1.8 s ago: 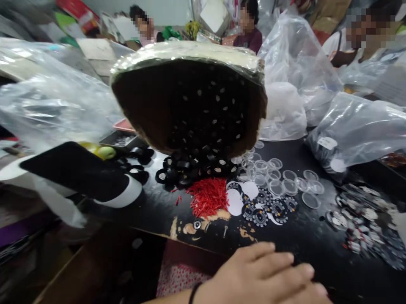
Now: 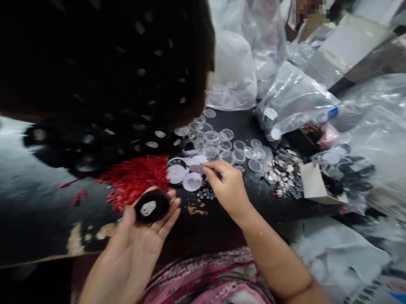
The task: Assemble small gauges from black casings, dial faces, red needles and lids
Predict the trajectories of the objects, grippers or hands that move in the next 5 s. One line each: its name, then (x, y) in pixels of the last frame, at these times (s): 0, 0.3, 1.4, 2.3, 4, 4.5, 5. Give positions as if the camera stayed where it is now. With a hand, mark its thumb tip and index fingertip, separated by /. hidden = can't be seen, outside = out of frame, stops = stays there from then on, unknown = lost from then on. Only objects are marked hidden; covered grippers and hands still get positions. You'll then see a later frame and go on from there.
black gauge casing: (152, 207) (231, 217) (183, 212) (119, 230) (159, 213) (177, 213) (171, 218)
printed dial face: (197, 165) (195, 174) (186, 214) (121, 231) (162, 216) (178, 213) (172, 218)
red gauge needle: hidden hidden hidden (159, 201) (161, 220) (177, 214) (172, 218)
left hand: (134, 198)/(158, 191) (217, 211)/(229, 200) (179, 214)/(181, 198) (117, 226)/(124, 212) (158, 216)/(157, 203) (174, 209)/(174, 200) (170, 215)/(175, 200)
right hand: (206, 168)/(200, 167) (188, 169)/(188, 171) (193, 205)/(192, 209) (164, 199)/(166, 200) (170, 226)/(176, 239) unknown

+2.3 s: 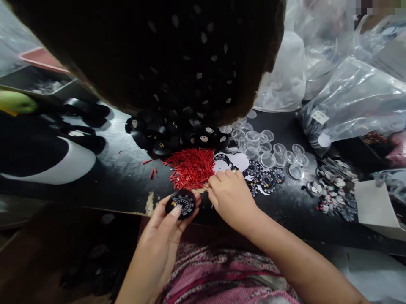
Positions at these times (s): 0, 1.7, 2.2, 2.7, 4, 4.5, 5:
black gauge casing: (181, 204) (210, 198) (223, 201) (217, 205) (227, 207) hidden hidden
printed dial face: (182, 205) (212, 201) (224, 201) (218, 205) hidden hidden hidden
red gauge needle: (205, 188) (216, 203) (223, 202) (217, 205) hidden hidden hidden
left hand: (181, 200)/(184, 191) (210, 200)/(208, 189) (222, 198)/(220, 189) (217, 202)/(219, 190) (237, 210)/(236, 189) (119, 179)/(123, 157) (125, 158)/(121, 149)
right hand: (209, 187)/(210, 189) (223, 210)/(229, 223) unknown

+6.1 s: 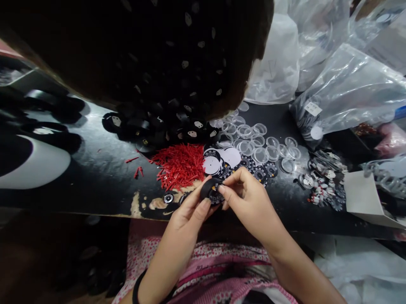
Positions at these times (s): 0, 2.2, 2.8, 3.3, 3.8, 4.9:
black gauge casing: (213, 192) (179, 188) (202, 195) (207, 192) hidden (227, 205)
printed dial face: (216, 193) (179, 190) (205, 199) (210, 195) hidden (229, 210)
clear plastic lid: hidden hidden hidden hidden (260, 157) (228, 210)
left hand: (208, 197)/(210, 180) (185, 192)/(181, 175) (210, 200)/(204, 191) (206, 199)/(204, 182) unknown
right hand: (220, 187)/(225, 188) (209, 195)/(211, 202) (213, 201)/(216, 212) (215, 196)/(211, 197) (251, 165)/(248, 159) (233, 178)/(231, 196)

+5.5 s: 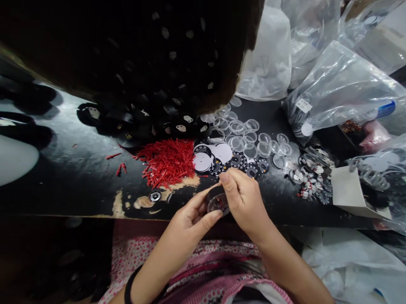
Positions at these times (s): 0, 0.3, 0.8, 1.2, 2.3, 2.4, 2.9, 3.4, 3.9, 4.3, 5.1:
black gauge casing: hidden hidden hidden (120, 141) (179, 180) (183, 181) (185, 178) (197, 187) (200, 195) (169, 197) (189, 187)
printed dial face: hidden hidden hidden hidden (200, 187) (194, 192) (211, 182) (202, 186) (202, 198) (170, 198) (191, 189)
red gauge needle: hidden hidden hidden hidden hidden hidden hidden hidden hidden (199, 175) (191, 193)
left hand: (223, 209)/(221, 185) (224, 209)/(225, 192) (60, 253)/(49, 223) (139, 145)/(130, 130) (167, 174)/(180, 169) (170, 175)/(183, 170) (173, 179)/(183, 171) (192, 190)/(197, 181) (202, 200)/(202, 189) (167, 195)/(170, 187) (190, 194)/(189, 178)
right hand: (219, 173)/(225, 193) (224, 175)/(227, 197) (210, 183)/(208, 195) (193, 200)/(196, 210) (192, 203)/(194, 171) (195, 200)/(195, 175) (217, 178)/(218, 174) (205, 183)/(213, 187) (209, 194)/(210, 186) (204, 177)/(206, 178) (197, 193)/(198, 201)

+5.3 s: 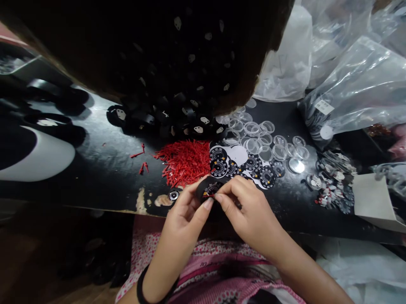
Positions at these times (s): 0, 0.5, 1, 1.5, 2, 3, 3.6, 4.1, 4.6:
black gauge casing: (209, 189) (207, 196) (209, 196) (210, 193) (218, 189) (193, 206) hidden hidden hidden
black gauge casing: (117, 115) (117, 115) (117, 115) (117, 115) (117, 115) (117, 115) (111, 114) (157, 181) (196, 185)
printed dial face: (211, 191) (211, 199) (211, 199) (212, 193) (218, 189) hidden hidden hidden hidden
printed dial face: hidden hidden hidden hidden hidden hidden hidden (223, 166) (231, 176)
red gauge needle: (210, 195) (209, 204) (209, 201) (214, 195) (218, 190) hidden hidden hidden hidden
clear plastic lid: hidden hidden hidden hidden (260, 140) (196, 210) hidden hidden hidden
left hand: (212, 196)/(210, 182) (214, 202)/(212, 191) (212, 202)/(211, 185) (209, 198)/(210, 192) (208, 187)/(214, 178) (201, 211)/(202, 194) (119, 113)/(111, 109) (165, 179)/(166, 167) (191, 179)/(201, 179)
right hand: (218, 195)/(220, 204) (219, 202)/(222, 214) (217, 203)/(227, 216) (220, 195)/(219, 200) (258, 147)/(254, 137) (195, 179)/(201, 202) (194, 207)/(197, 216) (228, 165)/(230, 165) (239, 171)/(232, 171)

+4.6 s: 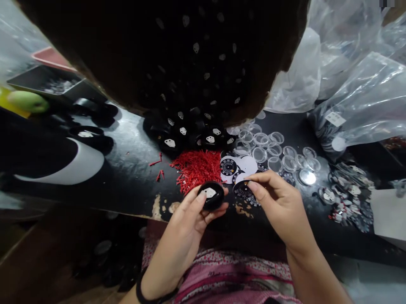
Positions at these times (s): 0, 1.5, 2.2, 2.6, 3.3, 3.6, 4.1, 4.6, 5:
black gauge casing: (211, 196) (226, 209) (210, 195) (217, 193) (220, 200) (219, 203) (221, 197) (225, 198) (231, 197)
printed dial face: (243, 188) (228, 210) (211, 195) (217, 193) (223, 202) (222, 208) (224, 199) (225, 199) (231, 197)
red gauge needle: hidden hidden (224, 194) (218, 200) (224, 206) (224, 205) (224, 201) (225, 199) (230, 197)
left hand: (206, 189)/(214, 189) (228, 211)/(229, 196) (206, 195)/(211, 186) (212, 195)/(211, 181) (224, 205)/(221, 196) (223, 208)/(221, 198) (217, 206)/(215, 188) (218, 203)/(217, 189) (220, 193)/(230, 188)
right hand: (251, 183)/(245, 183) (233, 206)/(234, 199) (226, 194)/(229, 197) (224, 201)/(225, 207) (230, 206)/(231, 215) (229, 208)/(234, 222) (231, 203)/(225, 202) (262, 175)/(259, 169) (273, 173)/(266, 165)

